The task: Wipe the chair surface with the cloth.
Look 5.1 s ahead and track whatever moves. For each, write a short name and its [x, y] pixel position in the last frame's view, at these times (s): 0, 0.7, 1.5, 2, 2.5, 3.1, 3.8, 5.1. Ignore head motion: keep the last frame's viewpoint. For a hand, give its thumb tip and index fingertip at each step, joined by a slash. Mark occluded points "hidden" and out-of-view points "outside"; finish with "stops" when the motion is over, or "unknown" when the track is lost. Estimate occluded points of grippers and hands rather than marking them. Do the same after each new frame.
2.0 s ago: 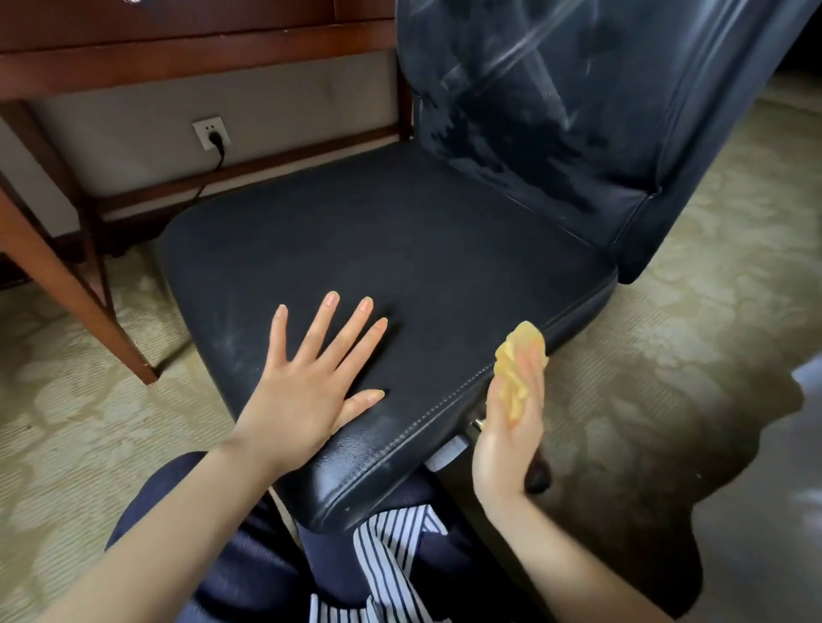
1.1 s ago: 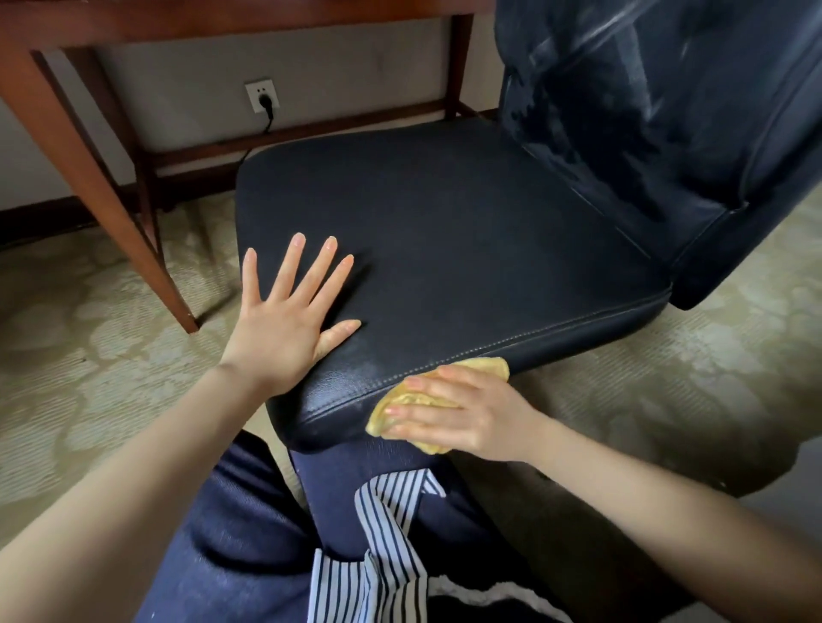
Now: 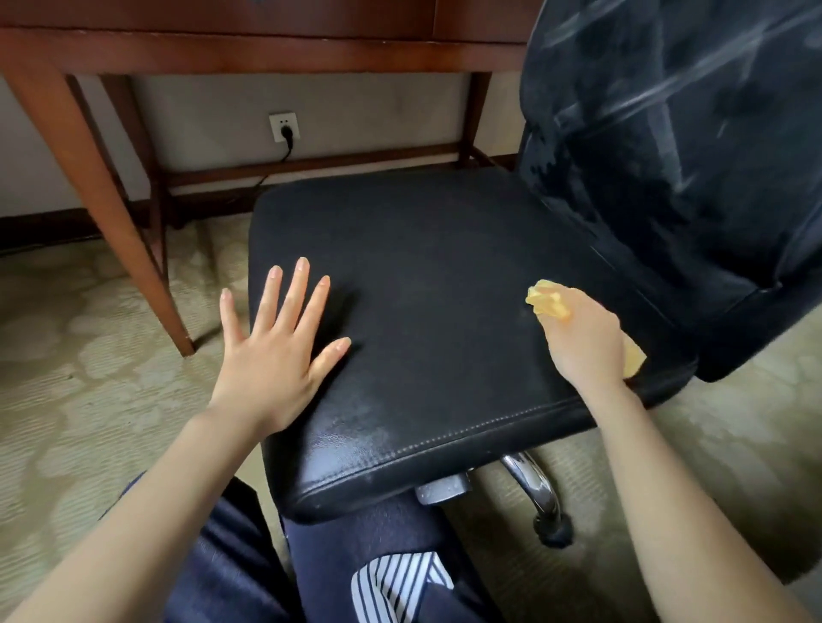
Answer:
yellow cloth: [575, 321] [353, 237] [346, 254] [356, 267] outside hidden hidden outside
black leather swivel chair: [546, 251] [485, 275] [507, 266] [512, 254] [576, 107] [576, 107] [576, 107] [574, 90]
left hand: [352, 336]/[322, 281] [296, 261]/[285, 228] [300, 266]/[287, 231] [318, 272]/[302, 312] outside unknown
right hand: [555, 302]/[546, 309] [324, 261]/[312, 234] [296, 268]/[297, 242] [341, 249]/[326, 267] outside unknown

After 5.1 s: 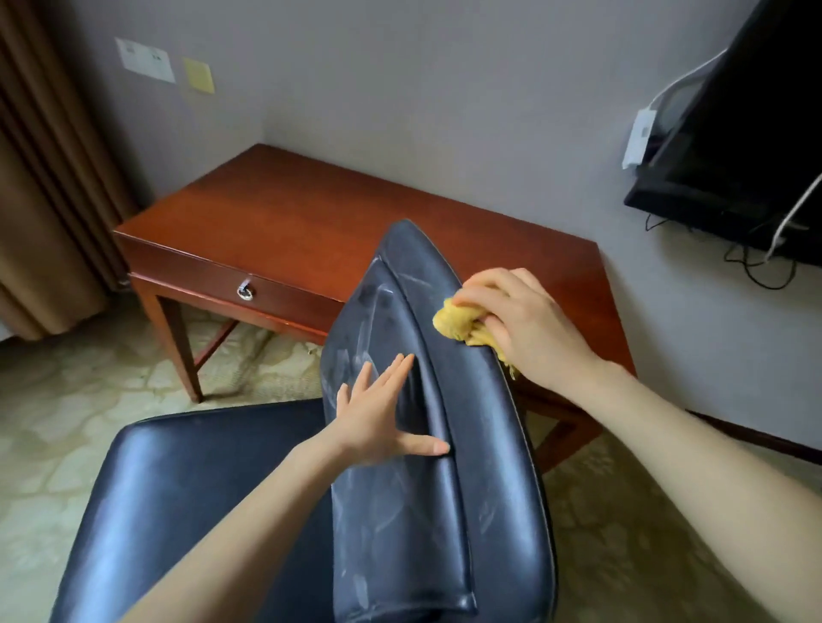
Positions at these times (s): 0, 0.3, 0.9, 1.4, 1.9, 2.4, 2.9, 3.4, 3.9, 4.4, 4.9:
yellow cloth: [469, 329] [412, 256] [470, 426] [434, 368] [377, 245] [466, 356] [493, 589] [439, 358] [513, 464] [481, 420] [391, 239]
black leather swivel chair: [353, 482] [352, 473] [353, 470] [352, 462] [343, 466] [351, 461] [349, 461] [354, 455] [352, 457] [335, 440] [343, 393]
left hand: [448, 449]/[410, 350] [451, 453]/[412, 353] [455, 448]/[412, 348] [451, 452]/[417, 348] [449, 452]/[412, 347] [444, 447]/[415, 346] [430, 408]/[415, 337] [382, 369]/[420, 325] [366, 367]/[417, 321] [370, 379]/[422, 330] [361, 321]/[391, 289]
right hand: [486, 321]/[457, 306] [418, 247]/[406, 247] [450, 442]/[450, 461] [437, 367]/[436, 377] [384, 232]/[378, 231] [433, 362]/[426, 373] [532, 605]/[484, 599] [454, 345]/[442, 352] [480, 449]/[467, 462] [503, 438]/[479, 418] [397, 233]/[386, 239]

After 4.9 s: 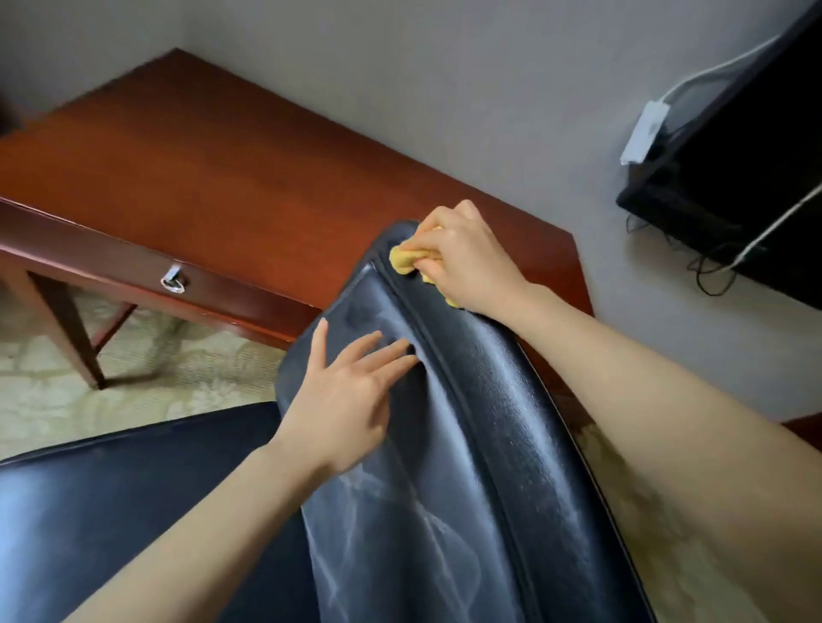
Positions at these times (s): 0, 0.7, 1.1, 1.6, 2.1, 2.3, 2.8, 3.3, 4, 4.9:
yellow cloth: [415, 262] [436, 282] [455, 326] [350, 241] [347, 267] [348, 261] [512, 439] [487, 405] [396, 366] [469, 492]
black leather swivel chair: [353, 482] [332, 478] [324, 470] [305, 463] [303, 451] [310, 466] [335, 512] [337, 523] stops
left hand: [379, 384]/[419, 338] [353, 373]/[370, 328] [426, 388]/[394, 301] [393, 372]/[396, 301] [387, 357]/[394, 306] [388, 354]/[394, 308] [387, 399]/[395, 336] [329, 424]/[335, 360] [271, 470]/[267, 397] [452, 484]/[472, 467]
right hand: [426, 255]/[407, 259] [402, 301]/[383, 297] [474, 349]/[446, 322] [357, 219]/[346, 228] [322, 269]/[312, 277] [354, 241]/[340, 253] [485, 455]/[464, 456] [446, 438]/[431, 462] [374, 388]/[359, 405] [442, 490]/[462, 420]

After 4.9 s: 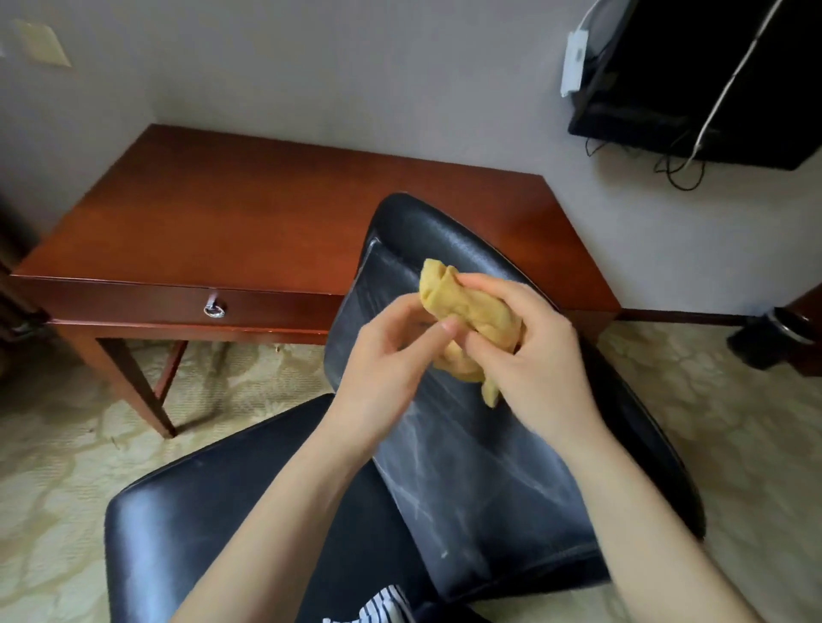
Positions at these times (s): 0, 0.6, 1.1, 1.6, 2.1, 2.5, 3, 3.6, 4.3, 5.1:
yellow cloth: [469, 324] [429, 350] [449, 240] [480, 355] [524, 420] [388, 294] [397, 321] [602, 569] [527, 476] [559, 478]
left hand: [454, 317]/[467, 310] [374, 292]/[381, 286] [389, 343]/[404, 345] [390, 379]/[393, 340] [414, 397]/[429, 336] [364, 388]/[355, 338] [337, 403]/[332, 356] [467, 476]/[501, 409] [430, 446]/[478, 379] [435, 440]/[484, 368]
right hand: [452, 331]/[450, 277] [453, 330]/[436, 303] [480, 258]/[459, 232] [464, 379]/[463, 391] [563, 460]/[542, 472] [382, 304]/[377, 320] [377, 347]/[374, 348] [576, 594]/[538, 569] [472, 506]/[462, 495] [536, 468]/[520, 450]

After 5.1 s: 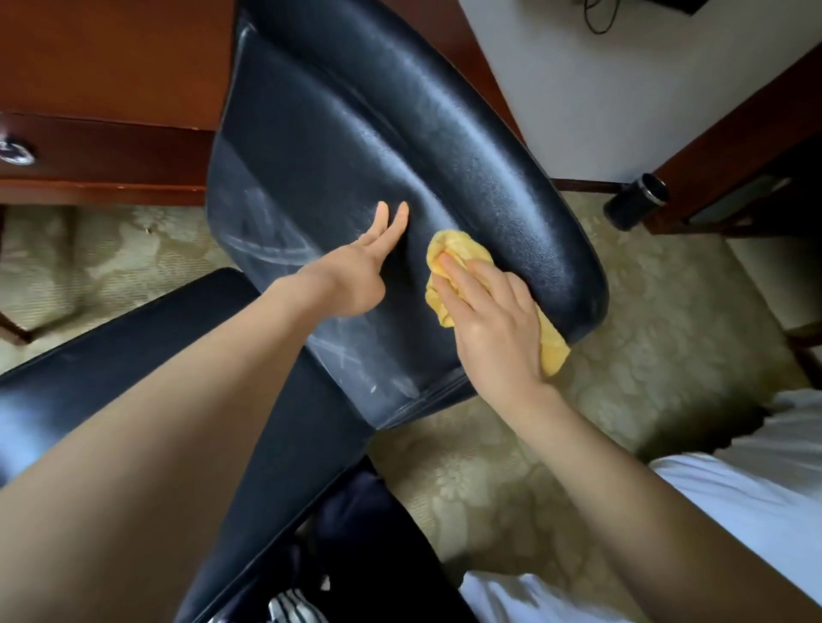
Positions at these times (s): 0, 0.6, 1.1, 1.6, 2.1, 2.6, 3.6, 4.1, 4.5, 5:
yellow cloth: [482, 295] [414, 350] [416, 257] [321, 282] [421, 341] [320, 179] [334, 302] [305, 196] [189, 165] [321, 306]
left hand: [353, 279]/[403, 195] [326, 261]/[382, 176] [285, 241]/[322, 183] [248, 308]/[255, 248] [297, 301]/[313, 220] [264, 335]/[257, 262] [245, 311]/[209, 255] [289, 274]/[252, 224] [240, 289]/[201, 241] [224, 296]/[208, 266]
right hand: [460, 288]/[444, 275] [397, 397]/[396, 399] [390, 266]/[381, 264] [286, 306]/[275, 296] [399, 366]/[386, 361] [337, 191]/[316, 186] [334, 327]/[324, 327] [332, 204]/[304, 213] [216, 189]/[165, 172] [301, 322]/[307, 327]

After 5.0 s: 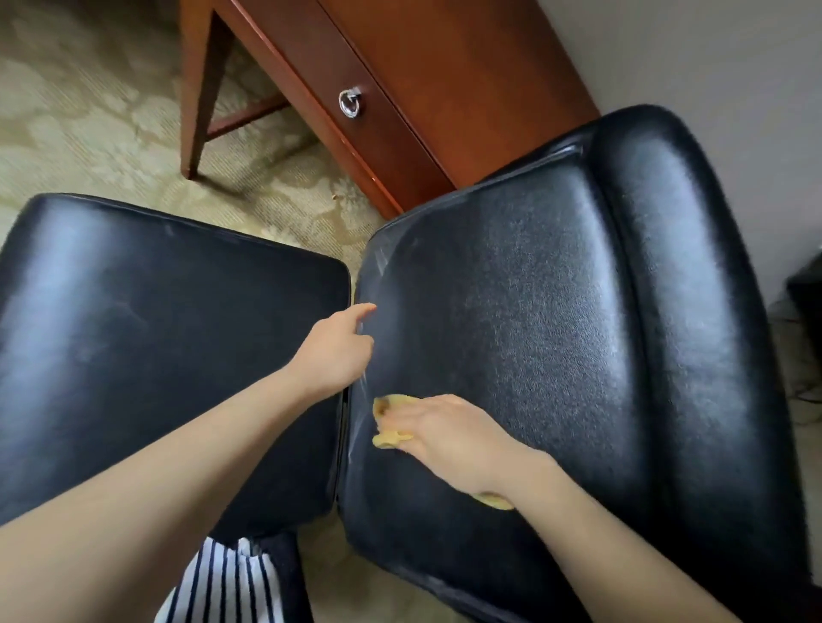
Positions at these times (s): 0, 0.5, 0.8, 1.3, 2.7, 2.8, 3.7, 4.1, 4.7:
yellow cloth: [417, 434] [501, 319] [514, 293] [687, 133] [466, 203] [433, 205] [502, 227] [407, 213] [371, 346]
left hand: [360, 337]/[374, 300] [475, 308]/[464, 316] [501, 250]/[498, 249] [393, 266]/[410, 259] [395, 348]/[421, 292] [396, 351]/[419, 293] [405, 383]/[416, 324] [326, 371]/[333, 321] [297, 377]/[307, 336]
right hand: [389, 431]/[384, 433] [552, 275]/[519, 270] [574, 247]/[504, 234] [686, 102]/[688, 102] [430, 222]/[420, 199] [400, 229]/[390, 207] [462, 260]/[449, 253] [385, 241]/[387, 235] [357, 391]/[355, 374]

